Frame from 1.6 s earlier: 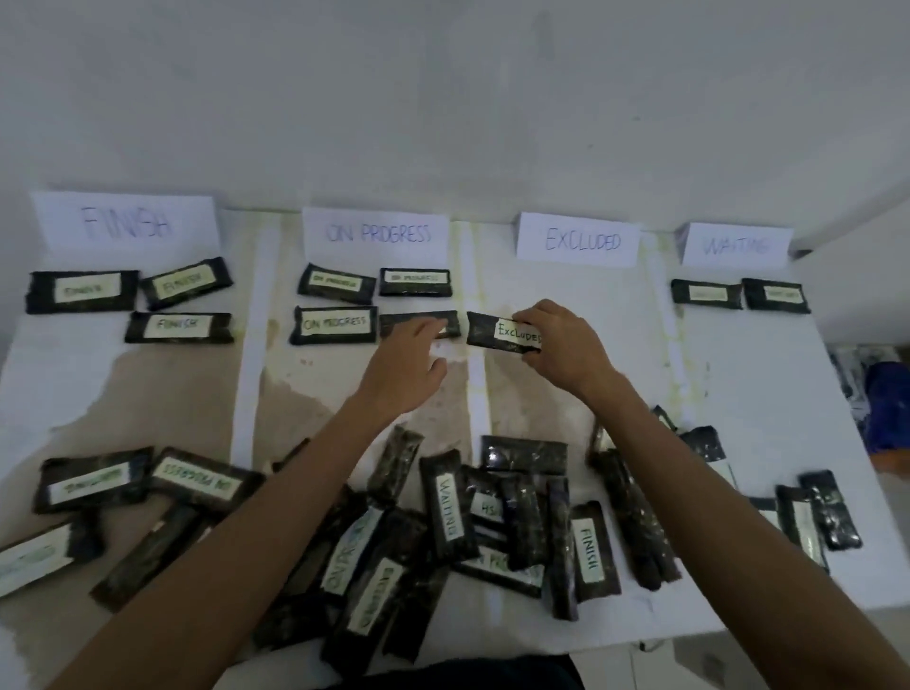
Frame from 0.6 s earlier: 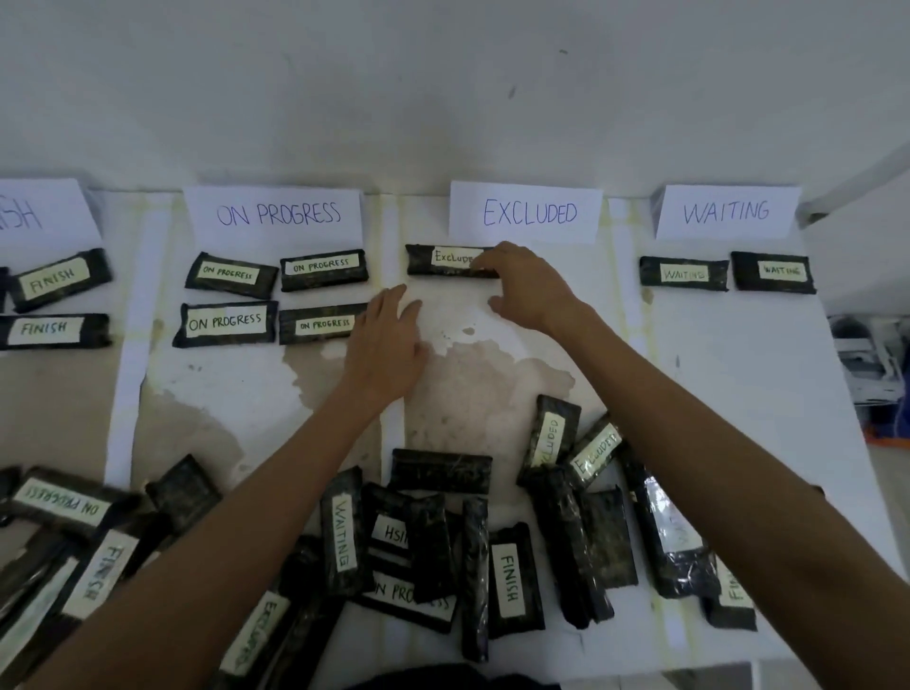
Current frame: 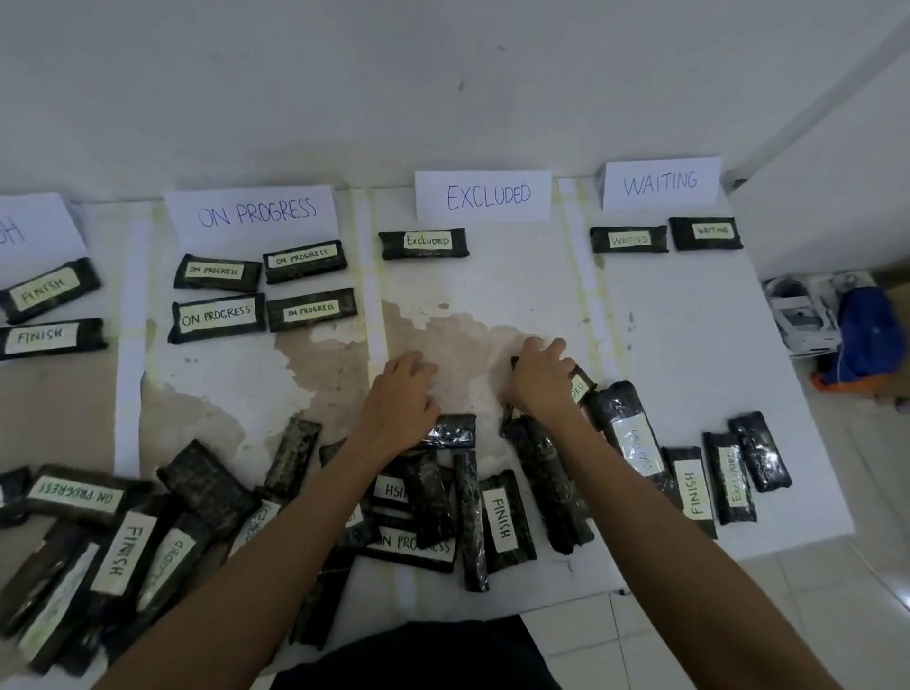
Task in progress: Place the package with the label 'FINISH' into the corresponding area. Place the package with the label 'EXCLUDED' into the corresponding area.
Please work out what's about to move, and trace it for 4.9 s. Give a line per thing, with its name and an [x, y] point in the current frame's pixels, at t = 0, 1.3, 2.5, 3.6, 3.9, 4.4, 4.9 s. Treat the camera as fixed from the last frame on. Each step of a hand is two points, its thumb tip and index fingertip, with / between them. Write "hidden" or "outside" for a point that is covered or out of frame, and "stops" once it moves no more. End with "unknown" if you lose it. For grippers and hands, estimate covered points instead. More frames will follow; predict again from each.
black package labeled EXCLUDED: [520, 391] [526, 303] [528, 244] stops
small black package labeled EXCLUDED: [576, 386] [576, 386] [560, 407] [531, 281] stops
large black package labeled WAITING: [633, 438] [633, 438] [633, 438] [633, 438] [633, 438] [630, 435] [607, 373]
left hand: [430, 396]/[433, 363] [486, 300]/[487, 277] [504, 374]/[501, 343] [502, 344]/[496, 304] [531, 390]/[523, 352] [565, 393]/[558, 361] [579, 386]/[575, 375]
right hand: [518, 386]/[532, 351] [551, 320]/[541, 277] [586, 409]/[555, 385] [552, 307]/[545, 270] [602, 386]/[599, 345] [622, 394]/[623, 381] [634, 338]/[637, 330]

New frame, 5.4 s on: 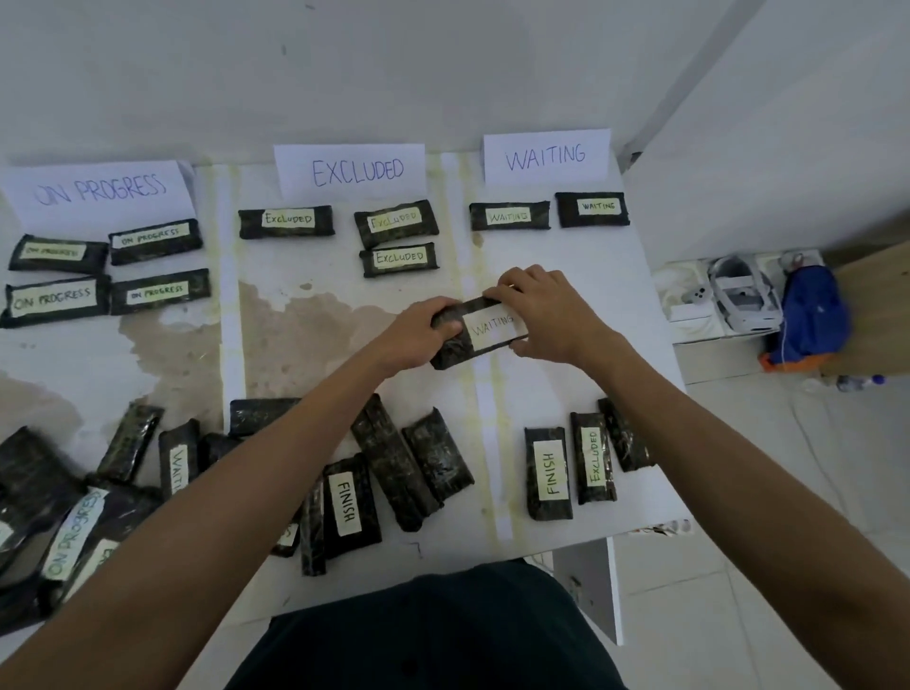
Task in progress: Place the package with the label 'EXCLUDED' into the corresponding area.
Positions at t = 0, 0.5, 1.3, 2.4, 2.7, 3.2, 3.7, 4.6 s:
large black package labeled WAITING: [486, 329] [594, 258] stops
black package labeled EXCLUDED: [593, 457] [593, 457] [593, 457] [585, 456] [588, 419] [420, 368] [301, 264] [293, 261]
black roll package labeled WAITING: [395, 467] [395, 467] [395, 467] [395, 467] [395, 467] [395, 467] [395, 467] [375, 475]
left hand: [458, 318]/[464, 306] [528, 292]/[522, 255] [534, 345]/[534, 306] [500, 455]/[513, 410] [545, 446]/[539, 396] [406, 404]/[404, 349] [284, 291]/[285, 247] [341, 430]/[341, 393]
right hand: [516, 345]/[495, 294] [610, 286]/[612, 234] [609, 301]/[607, 260] [585, 456]/[608, 414] [593, 415]/[612, 405] [422, 370]/[441, 358] [360, 314]/[371, 298] [356, 464]/[363, 400]

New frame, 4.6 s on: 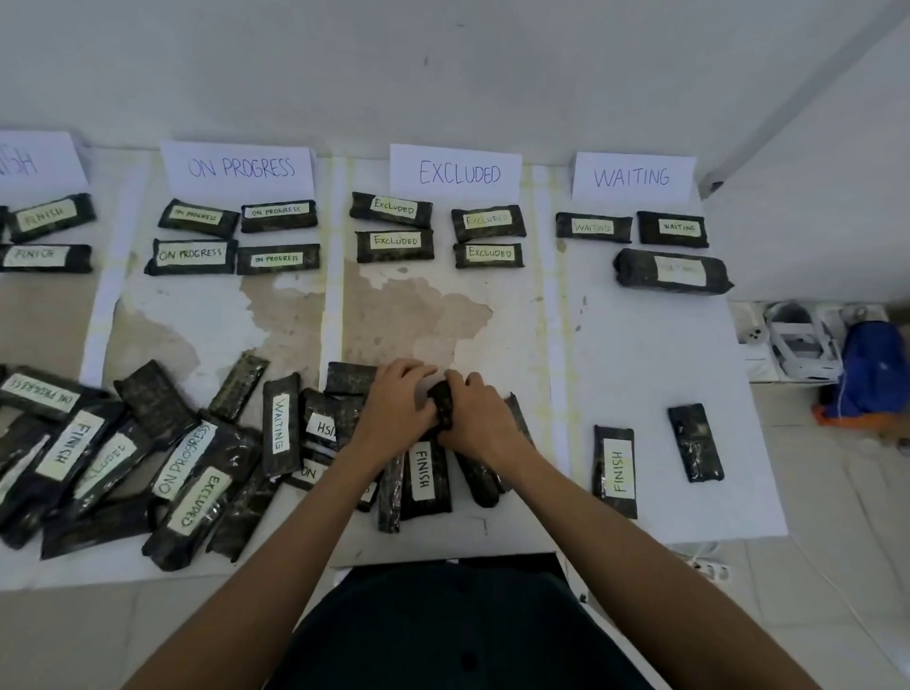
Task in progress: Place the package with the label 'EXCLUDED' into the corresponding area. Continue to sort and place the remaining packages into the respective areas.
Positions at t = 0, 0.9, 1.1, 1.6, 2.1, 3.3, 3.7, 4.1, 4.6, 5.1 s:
black roll package labeled WAITING: [461, 441] [462, 388] [457, 370] [604, 325] [686, 321] stops
glossy black package labeled FINISH: [695, 442] [695, 442] [695, 442] [695, 442] [695, 442] [679, 437] [651, 416] [579, 405] [451, 392] [205, 389]
left hand: [429, 398]/[431, 366] [468, 404]/[456, 380] [475, 380]/[456, 367] [604, 344]/[574, 325] [653, 347]/[638, 304] [656, 435]/[655, 409] [632, 426]/[630, 406] [549, 392]/[559, 380] [453, 417]/[443, 362] [205, 410]/[196, 357]
right hand: [437, 433]/[448, 376] [476, 360]/[473, 332] [478, 373]/[480, 333] [638, 364]/[635, 315] [722, 339]/[706, 305] [687, 426]/[680, 413] [658, 405]/[656, 394] [599, 427]/[583, 381] [464, 417]/[450, 366] [236, 402]/[236, 346]

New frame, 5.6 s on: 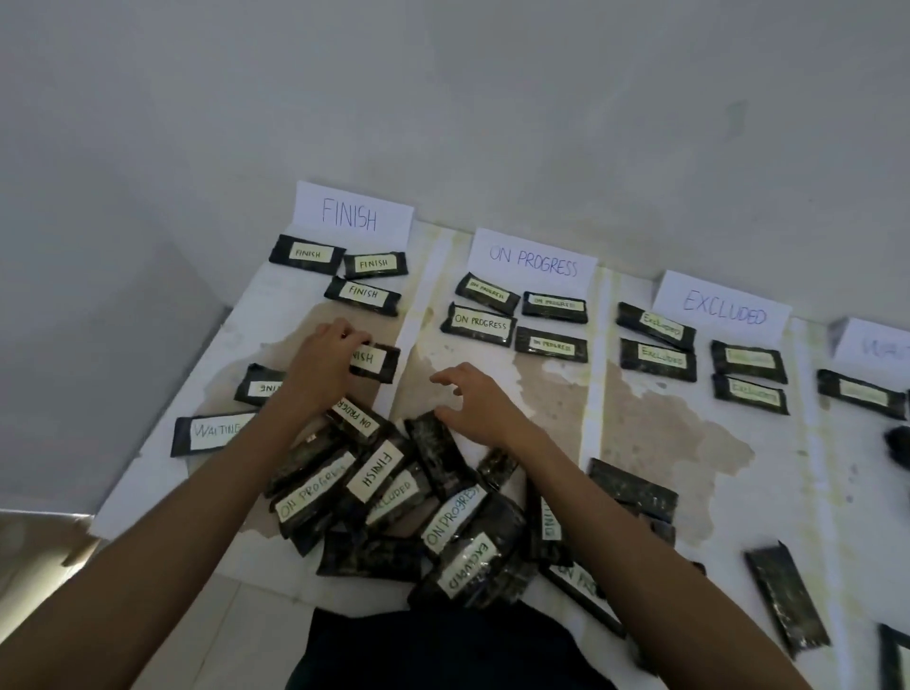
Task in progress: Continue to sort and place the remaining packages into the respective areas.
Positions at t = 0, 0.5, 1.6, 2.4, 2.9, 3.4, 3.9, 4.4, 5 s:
glossy black package labeled FINISH: [363, 359] [349, 333] stops
small black package labeled WAITING: [438, 450] [438, 450] [464, 431] [633, 460] [812, 475] [850, 476] [862, 483] [873, 488] [873, 487]
left hand: [346, 371]/[365, 338] [331, 344]/[352, 314] [449, 444]/[450, 419] [629, 451]/[615, 443] [770, 475]/[755, 442] [791, 488]/[790, 455] [826, 488]/[832, 451] [833, 487]/[843, 458] [851, 552]/[856, 517]
right hand: [435, 406]/[431, 377] [411, 408]/[410, 382] [468, 425]/[456, 414] [628, 495]/[645, 447] [833, 514]/[831, 469] [881, 498]/[868, 471] [896, 510]/[883, 470] outside outside

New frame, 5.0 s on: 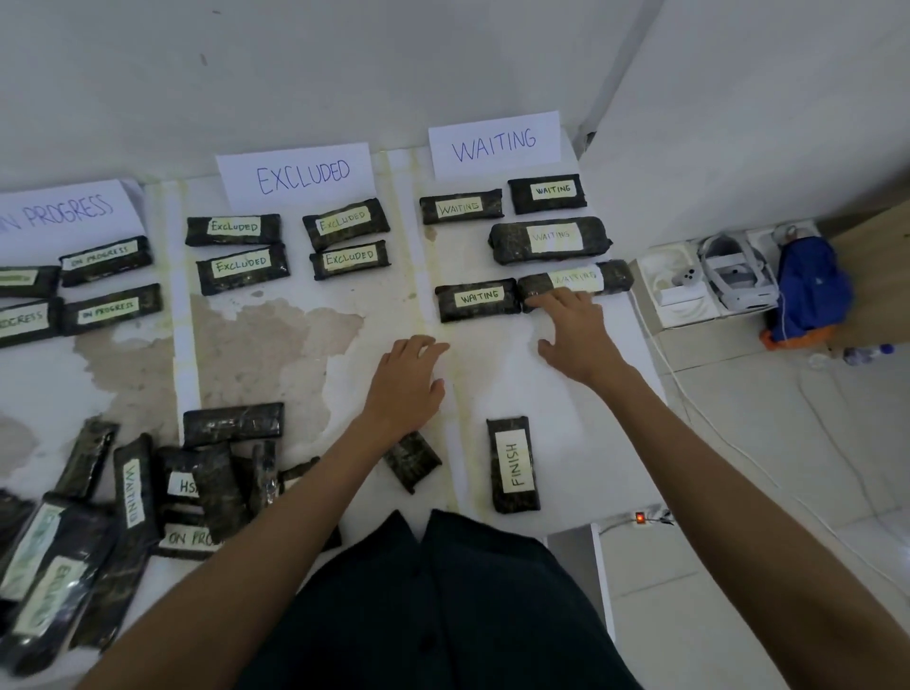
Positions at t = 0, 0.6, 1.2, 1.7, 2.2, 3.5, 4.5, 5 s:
black package labeled FINISH: [512, 464] [512, 463] [417, 408] [191, 450] outside outside outside outside
left hand: [437, 377]/[443, 340] [434, 434]/[442, 392] [420, 446]/[403, 383] [180, 495]/[177, 424] outside outside outside outside
right hand: [543, 342]/[531, 301] [504, 470]/[499, 407] [427, 396]/[438, 386] [211, 412]/[230, 382] outside outside outside outside

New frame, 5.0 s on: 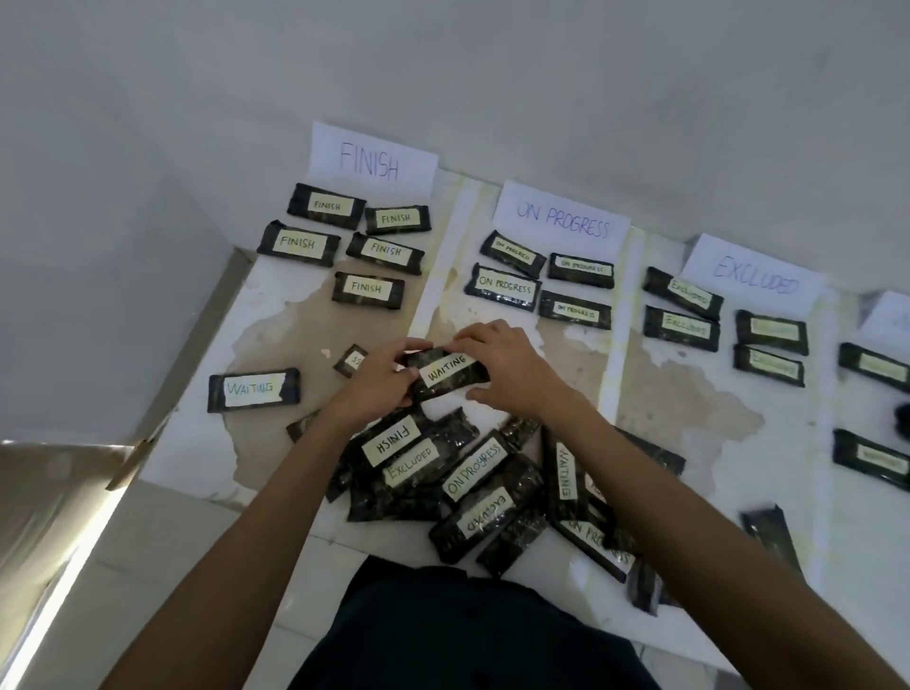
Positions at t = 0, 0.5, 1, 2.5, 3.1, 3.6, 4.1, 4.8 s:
black package labeled WAITING: [446, 370] [593, 421] [767, 475] [888, 523] stops
black package labeled EXCLUDED: [772, 539] [772, 539] [772, 539] [778, 520] [770, 499] [796, 429] [781, 413] [793, 416]
left hand: [414, 362]/[433, 342] [572, 401]/[572, 374] [721, 462]/[731, 432] [757, 510]/[777, 491] [760, 483]/[738, 438] [779, 456]/[779, 406] [753, 420]/[774, 384] [628, 461]/[644, 431]
right hand: [465, 394]/[447, 342] [609, 448]/[600, 396] [784, 510]/[782, 458] [836, 536]/[825, 512] [787, 508]/[788, 495] [808, 450]/[803, 442] [799, 443]/[800, 421] [678, 477]/[667, 450]

